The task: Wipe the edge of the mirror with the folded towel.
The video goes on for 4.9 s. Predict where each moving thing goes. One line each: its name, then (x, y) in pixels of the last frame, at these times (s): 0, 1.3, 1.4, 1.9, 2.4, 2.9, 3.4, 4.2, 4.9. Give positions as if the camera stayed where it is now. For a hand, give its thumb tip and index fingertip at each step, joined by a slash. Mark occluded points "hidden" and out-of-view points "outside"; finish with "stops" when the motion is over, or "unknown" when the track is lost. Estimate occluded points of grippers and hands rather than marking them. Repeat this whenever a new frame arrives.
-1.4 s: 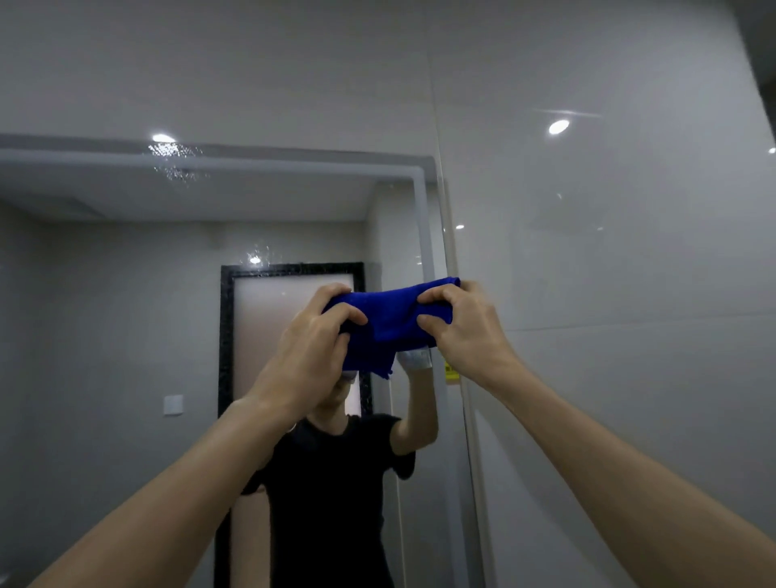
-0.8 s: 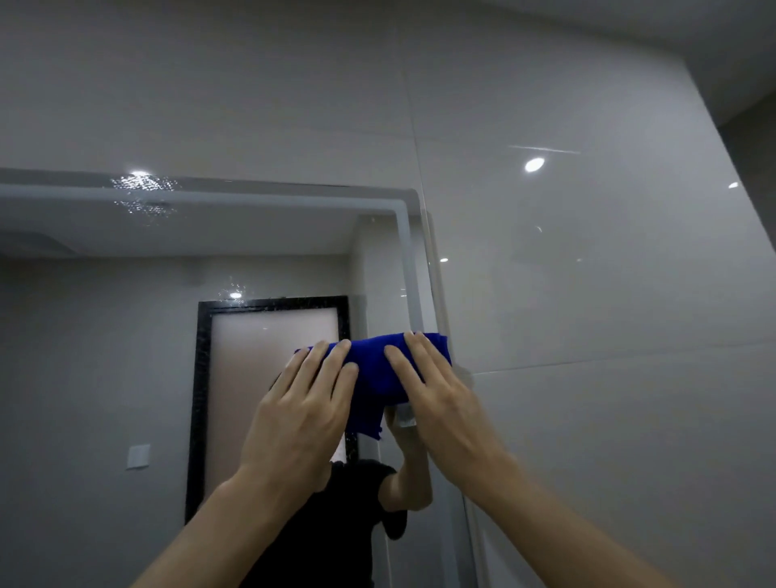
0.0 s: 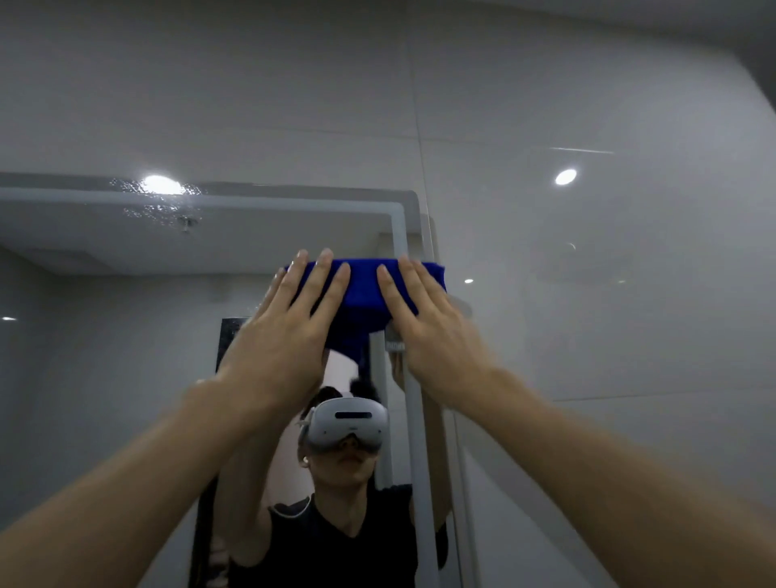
folded blue towel: (364, 295) (350, 249) (351, 265) (356, 418) outside outside outside (372, 364) (363, 219)
left hand: (318, 339)/(337, 267) (313, 274)/(328, 210) (315, 291)/(330, 228) (307, 464)/(328, 401) outside outside outside (311, 389)/(336, 350) (316, 235)/(338, 183)
right hand: (402, 326)/(389, 262) (360, 261)/(368, 229) (365, 275)/(370, 240) (390, 436)/(387, 388) outside outside outside (417, 358)/(405, 334) (395, 218)/(382, 183)

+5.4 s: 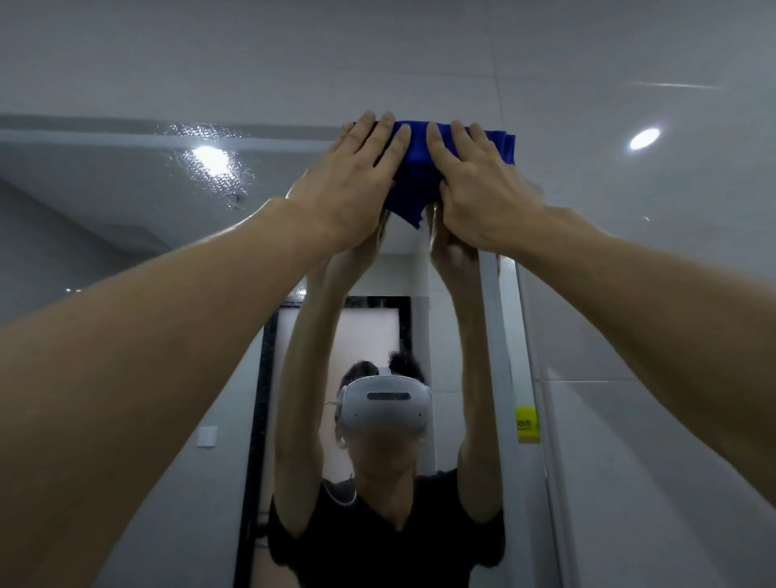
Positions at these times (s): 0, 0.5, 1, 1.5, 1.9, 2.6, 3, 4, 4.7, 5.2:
folded blue towel: (422, 161) (321, 148) (284, 172) (266, 348) outside outside outside (274, 247) (281, 141) (212, 148)
left hand: (383, 182)/(397, 117) (274, 171)/(290, 102) (240, 198)/(251, 131) (217, 396)/(226, 324) outside outside outside (225, 270)/(243, 228) (228, 151)/(252, 100) (163, 162)/(184, 88)
right hand: (440, 185)/(438, 118) (339, 170)/(328, 103) (295, 184)/(293, 131) (292, 394)/(286, 321) outside outside outside (316, 262)/(299, 215) (326, 139)/(309, 115) (235, 164)/(209, 92)

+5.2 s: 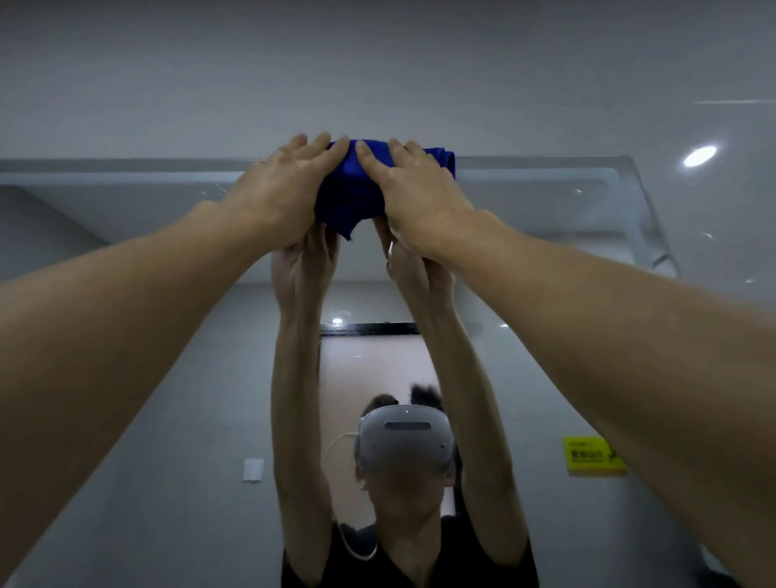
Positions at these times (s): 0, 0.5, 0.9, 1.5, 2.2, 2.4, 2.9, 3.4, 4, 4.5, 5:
folded blue towel: (361, 181) (309, 184) (286, 274) outside outside outside outside (252, 325) (270, 180) (206, 176) (164, 205)
left hand: (315, 196)/(341, 127) (264, 200)/(287, 131) (218, 299)/(246, 243) outside unknown
right hand: (384, 194)/(364, 129) (333, 203)/(310, 134) (313, 290)/(292, 228) outside/(292, 564) unknown

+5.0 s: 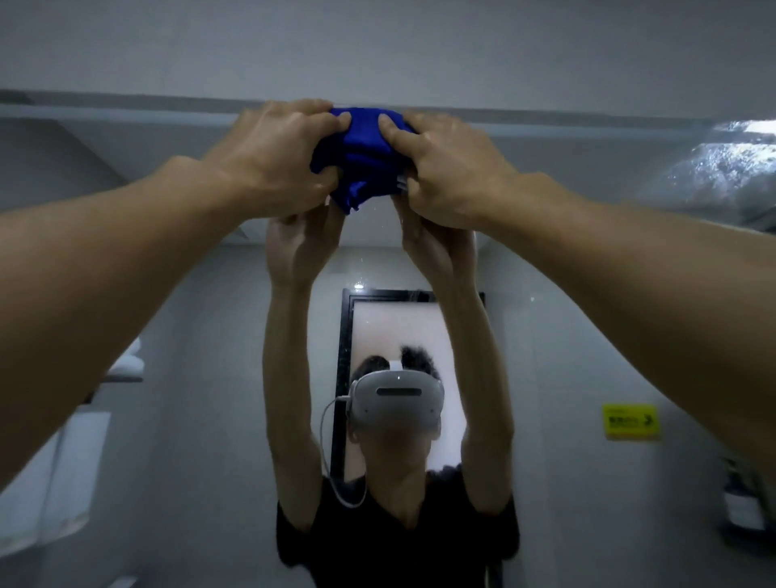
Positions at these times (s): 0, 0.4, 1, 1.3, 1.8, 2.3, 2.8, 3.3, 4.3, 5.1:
folded blue towel: (365, 152) (348, 266) (351, 562) outside outside outside (377, 379) (384, 198) (378, 136) (271, 130)
left hand: (337, 165)/(344, 112) (285, 300)/(314, 240) outside/(292, 551) outside outside outside (316, 410)/(330, 365) (323, 225)/(344, 178) (371, 153)/(342, 94) (251, 136)/(240, 80)
right hand: (398, 171)/(385, 108) (403, 286)/(376, 230) (433, 586)/(413, 540) outside outside outside (443, 405)/(433, 365) (430, 206)/(419, 161) (394, 125)/(396, 112) (272, 127)/(277, 79)

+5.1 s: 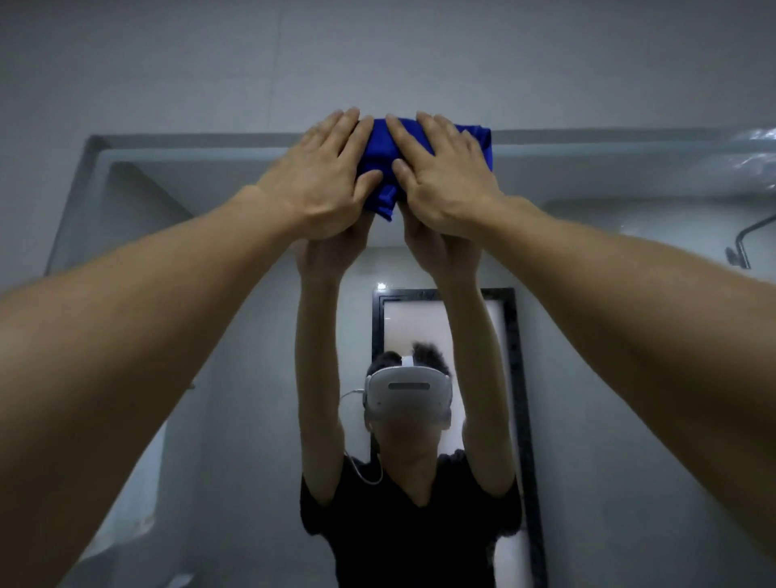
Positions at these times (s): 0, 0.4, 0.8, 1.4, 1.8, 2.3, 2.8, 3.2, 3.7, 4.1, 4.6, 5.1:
folded blue towel: (390, 161) (372, 211) (365, 343) outside outside outside (360, 311) (356, 190) (355, 151) (302, 150) (250, 169) (228, 299)
left hand: (377, 170)/(360, 115) (359, 234)/(344, 168) (338, 385)/(330, 306) outside outside outside (306, 344)/(319, 268) (318, 208)/(326, 138) (317, 169)/(336, 99) (265, 156)/(272, 97) (209, 166)/(223, 121) (200, 311)/(197, 277)
right hand: (397, 159)/(396, 113) (378, 220)/(375, 168) (369, 376)/(365, 310) outside outside outside (393, 334)/(356, 266) (379, 190)/(353, 139) (373, 158)/(363, 100) (307, 152)/(305, 101) (248, 145)/(254, 124) (236, 304)/(236, 264)

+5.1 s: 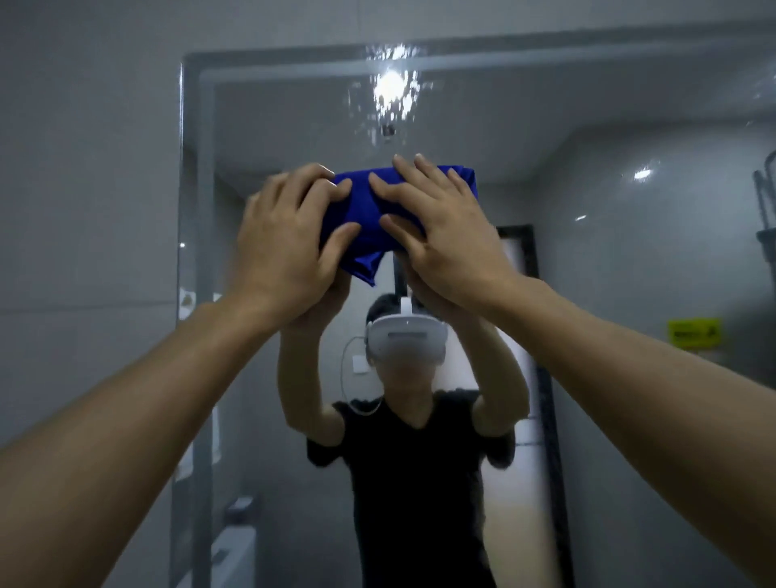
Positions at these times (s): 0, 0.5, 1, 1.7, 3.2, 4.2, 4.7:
folded blue towel: (373, 212) (410, 451) outside outside (388, 63) (239, 105) (227, 267)
left hand: (355, 223)/(338, 193) (376, 488)/(373, 412) outside outside/(391, 584) (343, 71)/outside (189, 120)/(205, 76) (177, 300)/(183, 257)
right hand: (386, 216)/(374, 179) (430, 469)/(418, 425) outside outside/(437, 583) (412, 60)/(398, 6) (256, 97)/(236, 54) (268, 281)/(250, 242)

